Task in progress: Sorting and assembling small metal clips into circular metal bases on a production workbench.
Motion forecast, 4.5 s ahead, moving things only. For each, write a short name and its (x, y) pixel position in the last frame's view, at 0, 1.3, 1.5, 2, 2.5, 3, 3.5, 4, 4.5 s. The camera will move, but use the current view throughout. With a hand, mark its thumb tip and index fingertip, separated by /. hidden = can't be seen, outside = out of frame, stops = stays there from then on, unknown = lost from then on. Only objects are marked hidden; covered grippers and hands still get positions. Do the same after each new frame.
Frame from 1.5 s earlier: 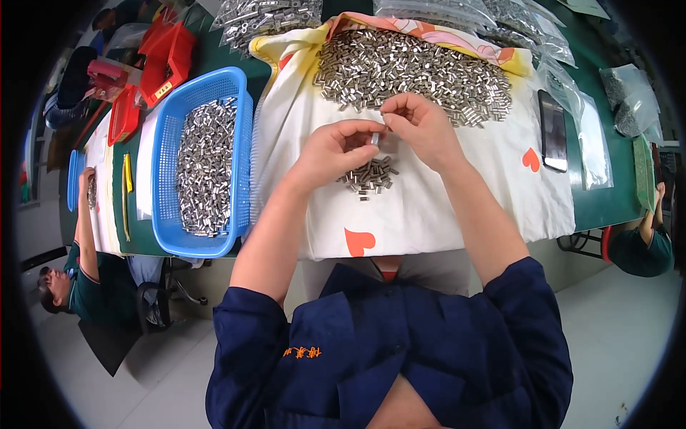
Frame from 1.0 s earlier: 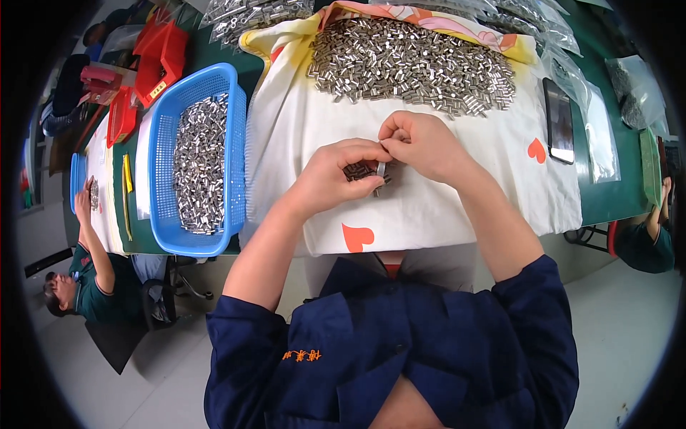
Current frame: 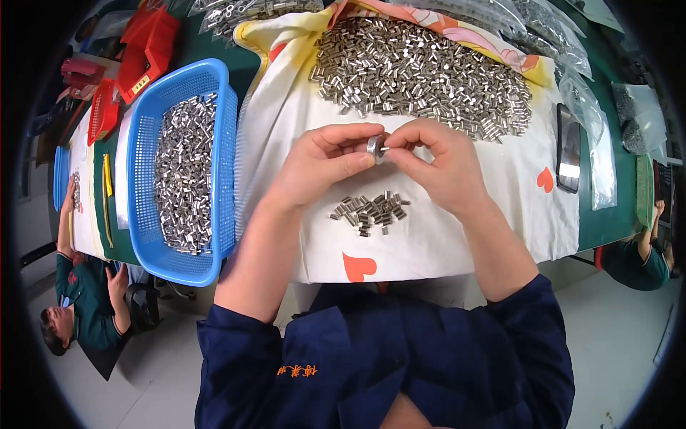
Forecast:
round metal ring gauge: (376, 147) (384, 168) (389, 189) (383, 154) (381, 146) (389, 172) (378, 150) (377, 146) (386, 172)
small metal sleeve: hidden hidden hidden hidden hidden hidden (396, 135) (383, 150) hidden
left hand: (368, 159)/(376, 127) (379, 177)/(390, 150) (383, 198)/(398, 175) (378, 168)/(388, 139) (377, 159)/(380, 133) (383, 183)/(392, 158) (377, 161)/(383, 134) (375, 159)/(378, 134) (381, 185)/(390, 159)
right hand: (394, 155)/(392, 146) (399, 161)/(402, 155) (427, 115)/(427, 111) (414, 127)/(414, 121) (397, 150)/(395, 144) (423, 126)/(421, 118) (409, 137)/(406, 132) (397, 153)/(398, 144) (438, 120)/(436, 115)

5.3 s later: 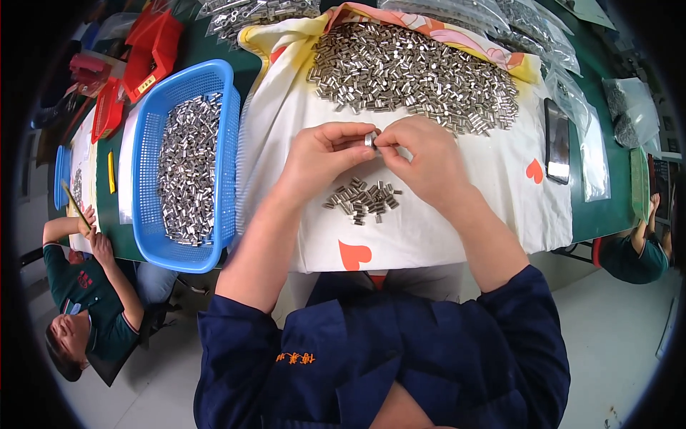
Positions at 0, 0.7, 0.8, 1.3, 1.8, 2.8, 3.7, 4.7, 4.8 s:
round metal ring gauge: (371, 140) (379, 166) (377, 163) (371, 146) (367, 147) (370, 145) (374, 150) (362, 166) (365, 166)
left hand: (368, 152)/(370, 130) (374, 179)/(384, 157) (373, 176)/(382, 154) (367, 154)/(370, 130) (366, 156)/(369, 134) (367, 157)/(372, 131) (372, 162)/(377, 137) (354, 175)/(366, 151) (356, 175)/(368, 151)
right hand: (387, 146)/(384, 141) (428, 120)/(425, 114) (425, 121)/(424, 116) (387, 149)/(384, 144) (389, 149)/(388, 143) (400, 132)/(396, 129) (392, 155)/(392, 145) (535, 128)/(568, 122) (535, 128)/(569, 122)

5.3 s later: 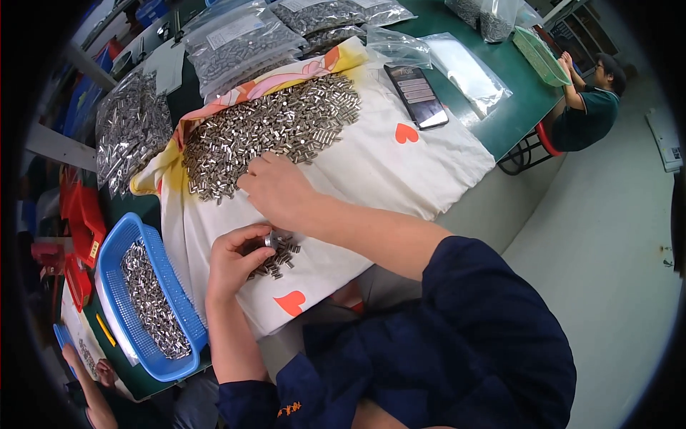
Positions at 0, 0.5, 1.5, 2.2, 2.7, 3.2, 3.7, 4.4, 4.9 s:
round metal ring gauge: (271, 240) (281, 240) (218, 225) (233, 226) (264, 228) (251, 210) (252, 208) (269, 217) (248, 210)
small metal sleeve: hidden hidden hidden hidden hidden hidden hidden (262, 175) (251, 200)
left hand: (272, 253)/(270, 228) (280, 253)/(278, 229) (219, 235)/(210, 212) (227, 234)/(221, 213) (263, 238)/(260, 215) (251, 219)/(246, 198) (252, 217)/(247, 200) (269, 229)/(266, 208) (249, 218)/(243, 198)
right hand: (260, 195)/(254, 183) (259, 184)/(252, 178) (236, 216)/(236, 213) (244, 222)/(241, 215) (267, 169)/(267, 167) (267, 181)/(263, 179) (259, 206)/(256, 202) (268, 176)/(266, 170) (257, 196)/(253, 193)

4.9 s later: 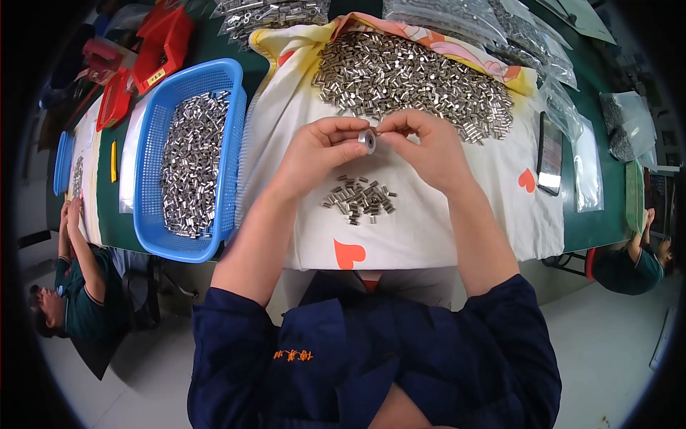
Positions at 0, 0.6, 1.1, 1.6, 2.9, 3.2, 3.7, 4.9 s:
round metal ring gauge: (367, 140) (366, 142) (379, 155) (363, 138) (375, 150) (369, 137) (373, 149) (367, 132)
small metal sleeve: hidden hidden (402, 122) (372, 135) hidden hidden hidden hidden
left hand: (364, 149)/(368, 126) (364, 153)/(367, 132) (374, 167)/(382, 145) (361, 144)/(364, 123) (373, 164)/(381, 144) (364, 146)/(368, 125) (368, 158)/(373, 135) (363, 141)/(367, 120)
right hand: (389, 134)/(385, 130) (383, 150)/(383, 143) (401, 127)/(406, 122) (388, 135)/(384, 130) (396, 133)/(397, 125) (383, 143)/(380, 135) (385, 146)/(391, 142) (397, 135)/(392, 130)

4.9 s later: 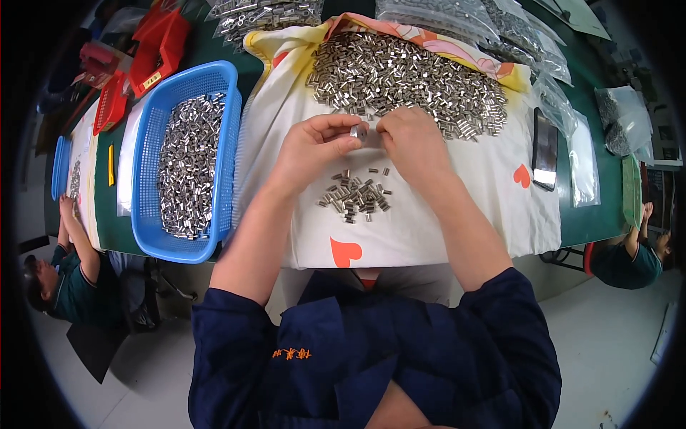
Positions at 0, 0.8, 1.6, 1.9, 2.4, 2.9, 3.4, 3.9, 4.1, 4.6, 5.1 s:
round metal ring gauge: (359, 132) (358, 135) (367, 151) (367, 146) (358, 136) (358, 137) (360, 137) (359, 138) (365, 148) (368, 142) (359, 136)
left hand: (355, 141)/(359, 121) (352, 140)/(356, 119) (365, 159)/(368, 139) (367, 157)/(371, 138) (354, 142)/(357, 121) (357, 147)/(358, 128) (357, 147)/(359, 126) (359, 149)/(359, 129) (361, 156)/(364, 136) (364, 150)/(371, 133) (356, 146)/(361, 122)
right hand: (389, 134)/(384, 129) (380, 140)/(379, 136) (380, 134)/(380, 122) (377, 131)/(378, 126) (376, 140)/(374, 135) (375, 142)/(377, 139) (377, 142)/(376, 136) (376, 145)/(376, 139) (375, 150)/(377, 144) (382, 124)/(383, 119) (375, 140)/(372, 134)

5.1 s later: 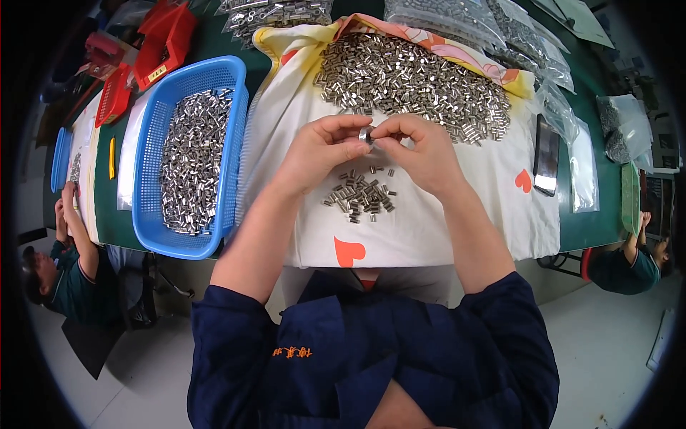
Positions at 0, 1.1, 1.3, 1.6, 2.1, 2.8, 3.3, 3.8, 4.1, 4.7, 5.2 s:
round metal ring gauge: (367, 136) (376, 152) (395, 186) (398, 202) (392, 197) (368, 141) (365, 138) (371, 163) (370, 164) (366, 146) (367, 153)
small metal sleeve: hidden hidden hidden hidden hidden hidden hidden hidden (394, 145) (372, 147) hidden
left hand: (363, 146)/(368, 122) (380, 168)/(382, 146) (392, 195)/(398, 174) (392, 214)/(404, 194) (386, 213)/(394, 192) (364, 151)/(368, 128) (362, 149)/(364, 127) (368, 173)/(376, 154) (368, 176)/(376, 156) (363, 155)/(367, 132) (366, 162)/(370, 141)
right hand: (382, 141)/(380, 135) (400, 148)/(394, 145) (400, 109)/(399, 94) (347, 109)/(344, 95) (424, 92)/(427, 87) (383, 141)/(380, 133) (380, 145)/(380, 139) (406, 144)/(405, 135) (404, 150)/(402, 144) (385, 148)/(380, 143) (385, 154)/(385, 146)

